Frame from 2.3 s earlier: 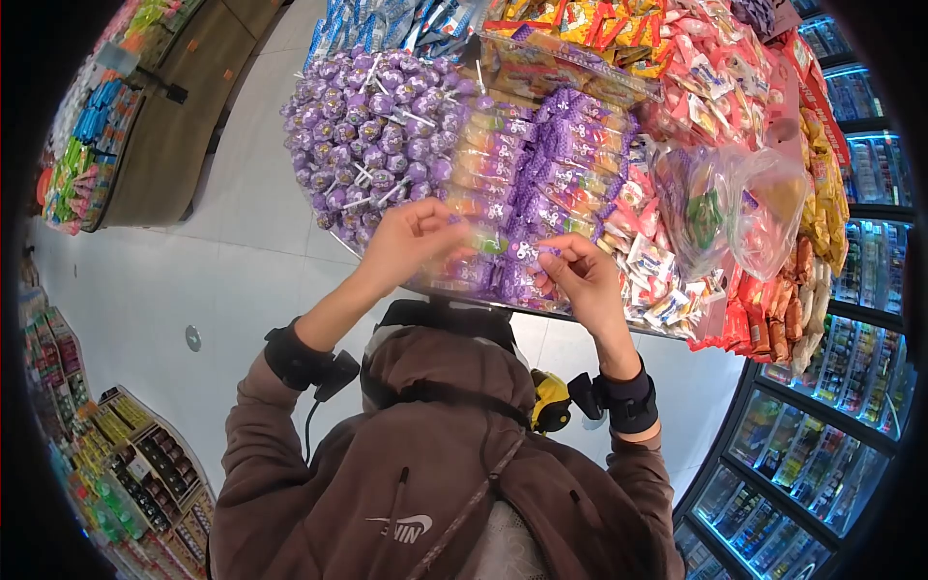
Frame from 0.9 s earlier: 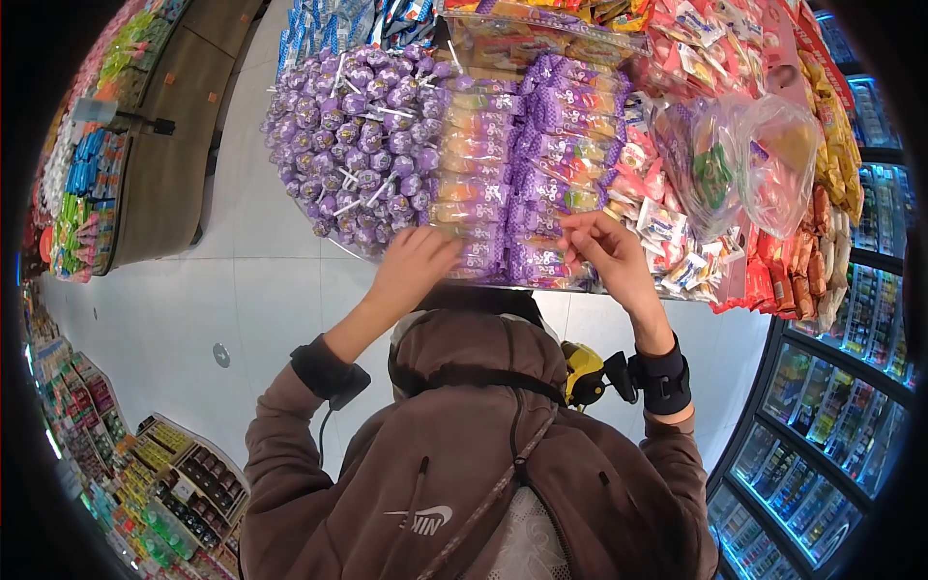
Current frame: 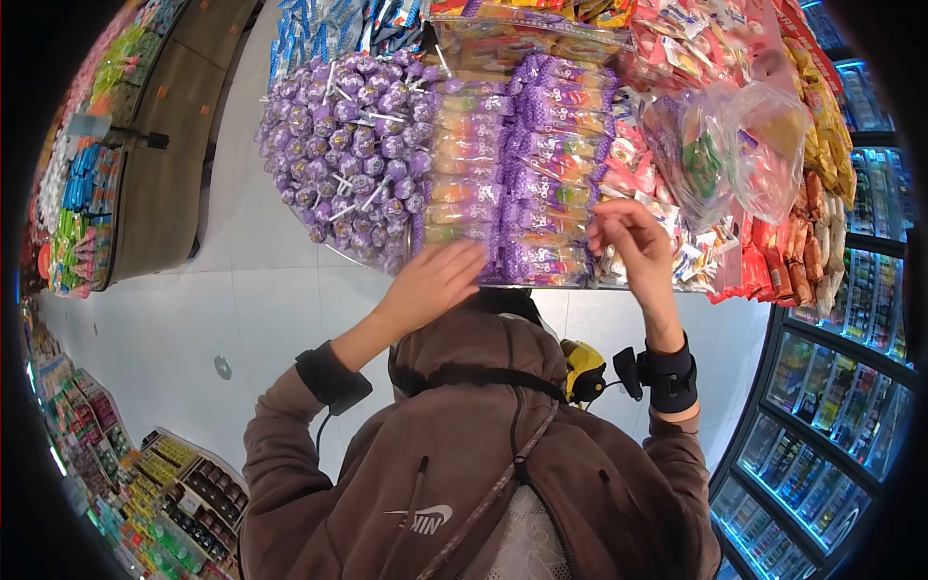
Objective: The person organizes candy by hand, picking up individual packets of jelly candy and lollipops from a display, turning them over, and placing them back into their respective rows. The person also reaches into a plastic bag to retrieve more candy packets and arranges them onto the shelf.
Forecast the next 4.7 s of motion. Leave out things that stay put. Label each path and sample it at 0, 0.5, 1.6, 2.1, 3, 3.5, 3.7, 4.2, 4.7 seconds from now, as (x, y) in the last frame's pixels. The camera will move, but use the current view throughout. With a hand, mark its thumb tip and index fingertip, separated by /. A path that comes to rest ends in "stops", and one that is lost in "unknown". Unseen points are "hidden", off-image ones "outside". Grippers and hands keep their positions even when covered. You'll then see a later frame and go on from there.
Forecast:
purple jelly candy packet with yellow-orange filling: hidden hidden (777, 130) (607, 170) (553, 220) (561, 223) (571, 214) (558, 219) (556, 226)
left hand: (472, 292)/(482, 257) (478, 295)/(478, 236) (464, 225)/(480, 190) (568, 231)/(573, 186) (501, 224)/(500, 184) (511, 240)/(520, 208) (529, 261)/(528, 246) (525, 262)/(518, 251) (528, 270)/(519, 260)
right hand: (609, 222)/(596, 210) (793, 148)/(793, 133) (788, 143)/(796, 152) (604, 175)/(606, 163) (596, 254)/(609, 241) (605, 230)/(617, 215) (607, 196)/(606, 174) (589, 186)/(587, 187) (588, 193)/(587, 193)

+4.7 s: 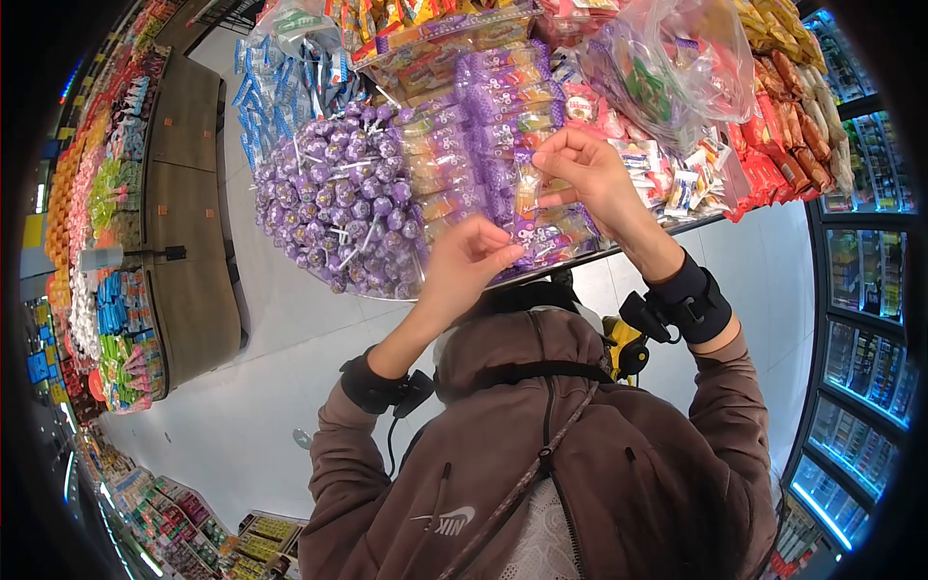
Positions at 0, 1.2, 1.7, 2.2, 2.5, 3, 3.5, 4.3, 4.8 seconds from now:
purple jelly candy packet with yellow-orange filling: (526, 200) (518, 241) (460, 259) (461, 259) (461, 259) hidden hidden hidden hidden
left hand: (518, 251)/(506, 245) (487, 263)/(510, 250) (453, 283)/(456, 270) (455, 283)/(457, 270) (458, 283)/(458, 269) (473, 275)/(472, 258) (512, 240)/(518, 219) (512, 249)/(523, 227) (530, 254)/(540, 231)
right hand: (539, 157)/(540, 158) (505, 187)/(501, 194) (594, 168)/(583, 175) (584, 172)/(577, 182) (590, 174)/(581, 182) (749, 61)/(738, 47) (725, 39)/(722, 27) (590, 223)/(582, 213) (599, 229)/(590, 217)

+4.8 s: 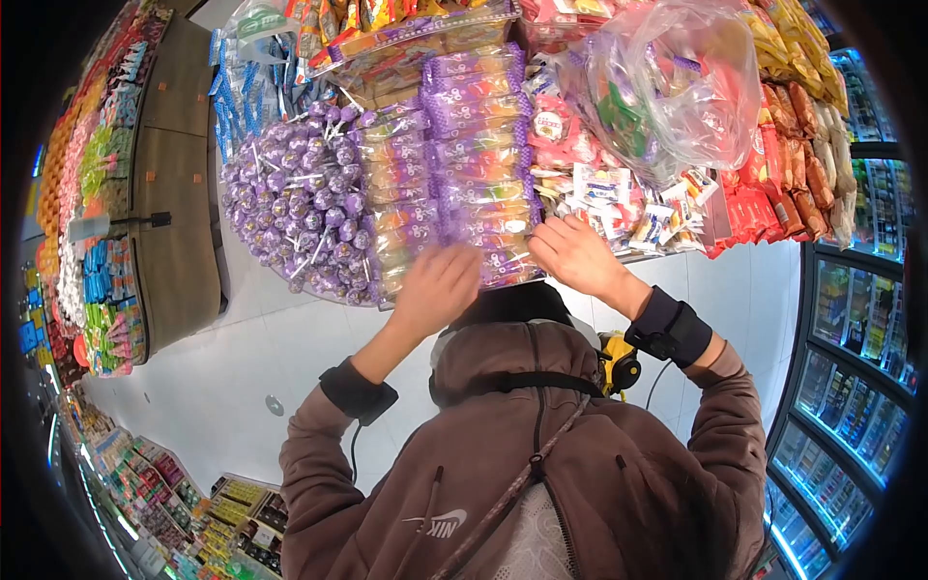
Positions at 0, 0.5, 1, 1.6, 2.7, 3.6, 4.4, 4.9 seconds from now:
purple jelly candy packet with green print: hidden hidden hidden hidden hidden (546, 203) (500, 220) (493, 246)
left hand: (471, 281)/(483, 260) (481, 294)/(499, 273) (477, 291)/(484, 265) (487, 295)/(494, 264) (447, 227)/(437, 200) (483, 219)/(495, 180) (463, 216)/(457, 197) (499, 206)/(486, 196)
right hand: (549, 260)/(541, 248) (533, 266)/(517, 250) (523, 277)/(496, 255) (530, 256)/(509, 222) (641, 78)/(650, 66) (584, 227)/(594, 175) (543, 229)/(532, 199) (485, 294)/(513, 290)

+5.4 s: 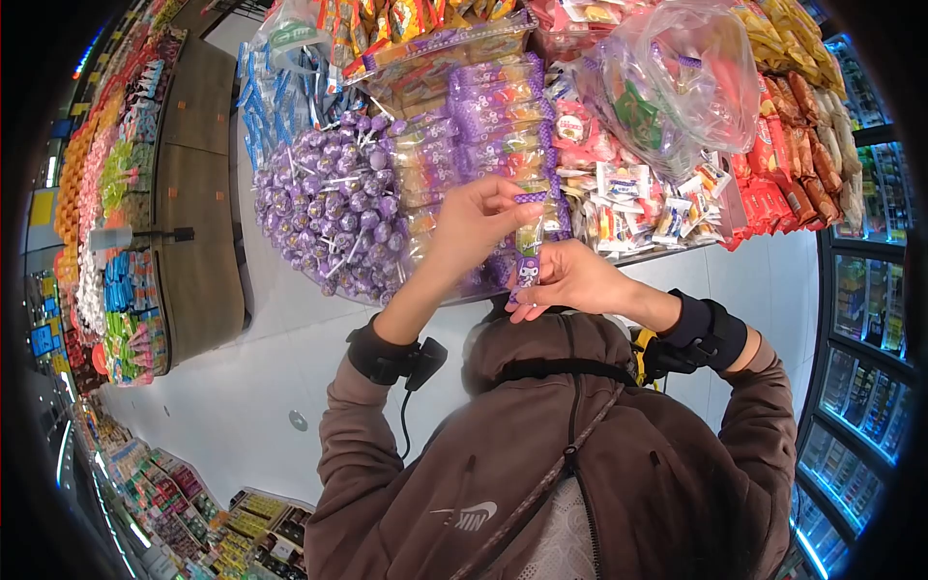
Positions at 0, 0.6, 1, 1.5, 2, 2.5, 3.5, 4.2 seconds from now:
purple jelly candy packet with green print: (529, 244) (529, 249) (497, 226) (465, 253) (430, 259) (438, 258) hidden hidden
left hand: (534, 208)/(526, 202) (531, 215)/(524, 206) (459, 218)/(453, 201) (460, 264)/(465, 239) (415, 274)/(413, 255) (435, 274)/(431, 260) (467, 212)/(465, 196) (474, 195)/(473, 178)
right hand: (522, 289)/(549, 284) (521, 300)/(539, 295) (538, 231)/(530, 250) (498, 246)/(497, 260) (554, 200)/(541, 203) (555, 206)/(543, 210) (662, 89)/(656, 76) (727, 60)/(732, 51)

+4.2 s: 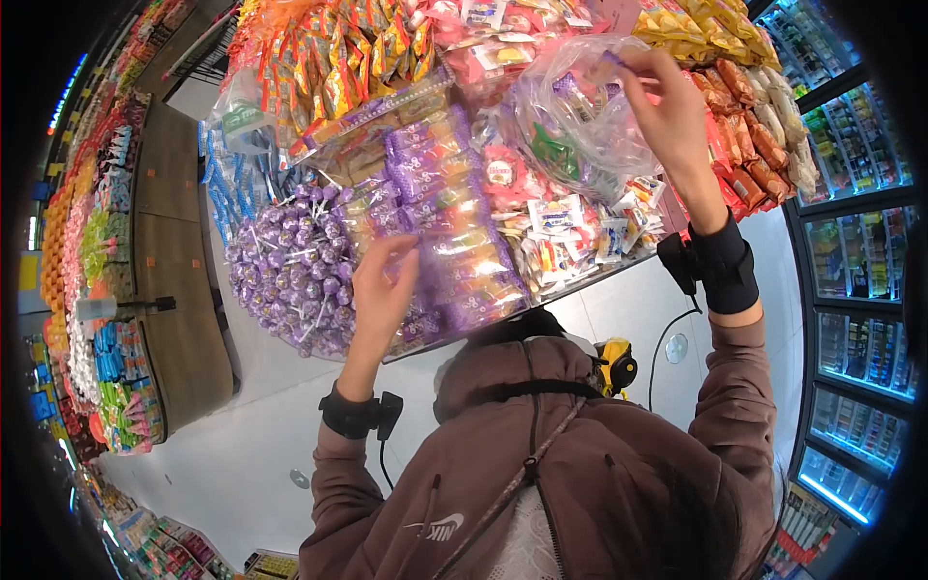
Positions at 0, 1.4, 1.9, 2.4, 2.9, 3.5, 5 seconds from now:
purple jelly candy packet with orange filling: (606, 80) (488, 273) (515, 305) (513, 304) (468, 286) (468, 273) (472, 275)
left hand: (412, 255)/(410, 240) (458, 300)/(457, 285) (483, 359)/(500, 364) (480, 359)/(495, 362) (419, 281)/(424, 270) (452, 247)/(443, 229) (463, 239)/(462, 228)
right hand: (625, 77)/(630, 65) (542, 233)/(535, 231) (541, 250)/(542, 249) (536, 241)/(539, 246) (501, 284)/(470, 269) (481, 299)/(474, 269) (478, 307)/(477, 280)

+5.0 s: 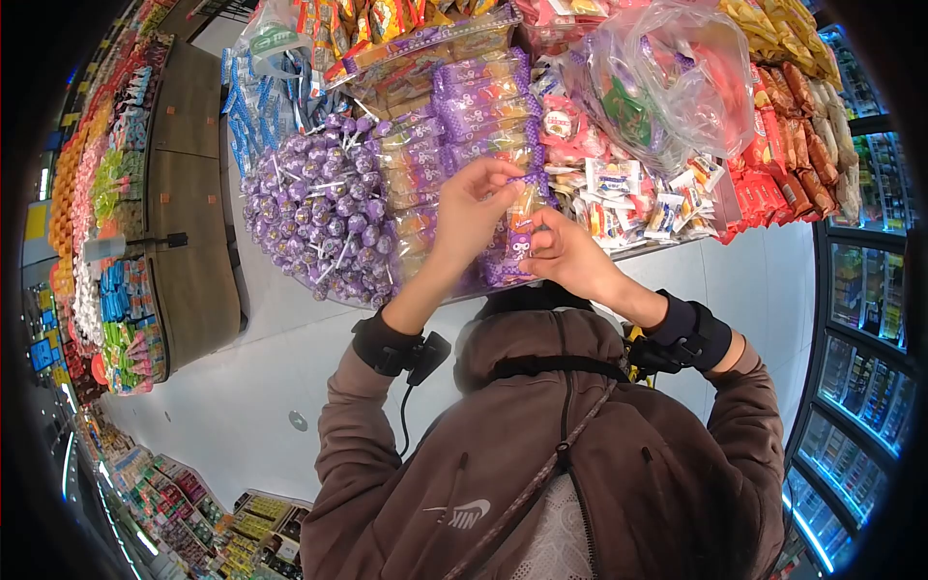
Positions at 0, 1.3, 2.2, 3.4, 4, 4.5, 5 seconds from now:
purple jelly candy packet with orange filling: (522, 229) (460, 266) (425, 261) hidden hidden hidden hidden
purple jelly candy packet with red-orange filling: hidden hidden hidden hidden (659, 53) (738, 80) (583, 163)
left hand: (518, 188)/(517, 176) (451, 283)/(447, 263) (427, 255)/(425, 236) (409, 246)/(409, 229) (436, 242)/(436, 223) (479, 205)/(485, 178) (509, 188)/(528, 173)
right hand: (523, 265)/(525, 236) (538, 258)/(529, 257) (532, 264)/(523, 265) (641, 55)/(635, 47) (660, 65)/(674, 74) (758, 101)/(759, 98) (613, 170)/(612, 171)

